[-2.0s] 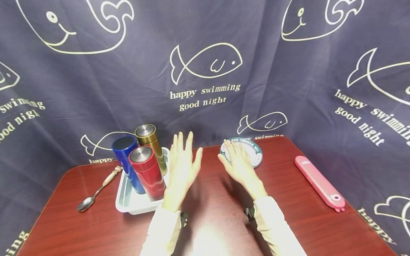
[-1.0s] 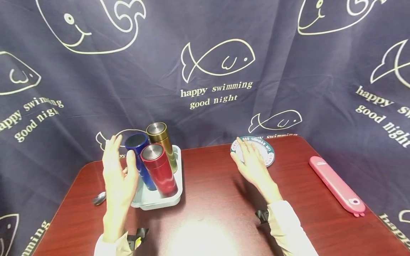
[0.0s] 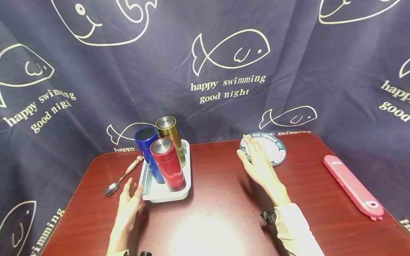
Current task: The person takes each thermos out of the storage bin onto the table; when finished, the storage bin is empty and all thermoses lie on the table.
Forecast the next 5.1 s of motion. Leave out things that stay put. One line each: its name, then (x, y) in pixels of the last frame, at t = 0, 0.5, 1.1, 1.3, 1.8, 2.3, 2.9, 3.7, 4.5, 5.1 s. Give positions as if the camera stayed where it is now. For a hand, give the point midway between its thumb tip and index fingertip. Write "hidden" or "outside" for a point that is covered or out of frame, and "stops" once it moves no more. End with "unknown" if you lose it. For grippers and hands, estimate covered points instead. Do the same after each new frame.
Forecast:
red thermos: (168, 164) (168, 164) (168, 164) (168, 164) (168, 164) (168, 164) (167, 163) (173, 158) (215, 147) (255, 154)
left hand: (139, 182) (147, 184) stops
right hand: (245, 144) (243, 147) (231, 149) (224, 148) (204, 152) (184, 155) (170, 161) (174, 154) (215, 148) (258, 151)

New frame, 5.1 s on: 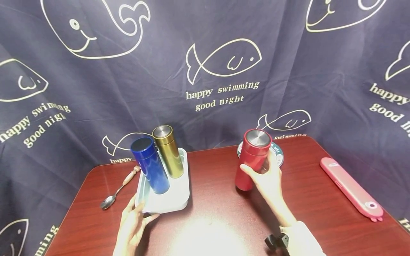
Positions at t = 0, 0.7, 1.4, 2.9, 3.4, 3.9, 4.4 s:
red thermos: (252, 159) (266, 162) stops
right hand: (255, 156) (269, 159) (270, 161) (196, 133) (179, 142) (170, 143) (172, 142)

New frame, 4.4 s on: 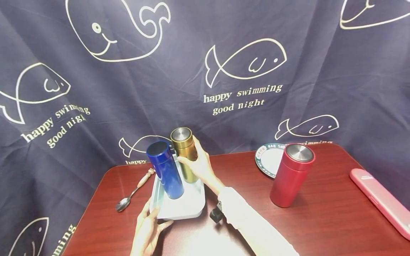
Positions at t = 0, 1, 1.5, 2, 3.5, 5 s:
gold thermos: (186, 154) (218, 143) (234, 160) (248, 174) (253, 178) (253, 178)
right hand: (188, 146) (220, 137) unknown

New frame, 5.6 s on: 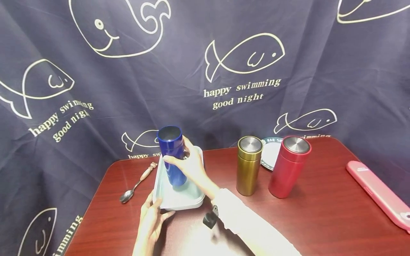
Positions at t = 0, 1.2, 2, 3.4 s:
blue thermos: (174, 155) (221, 166) (222, 180) (223, 181)
right hand: (175, 146) (222, 161) (225, 173) (227, 168)

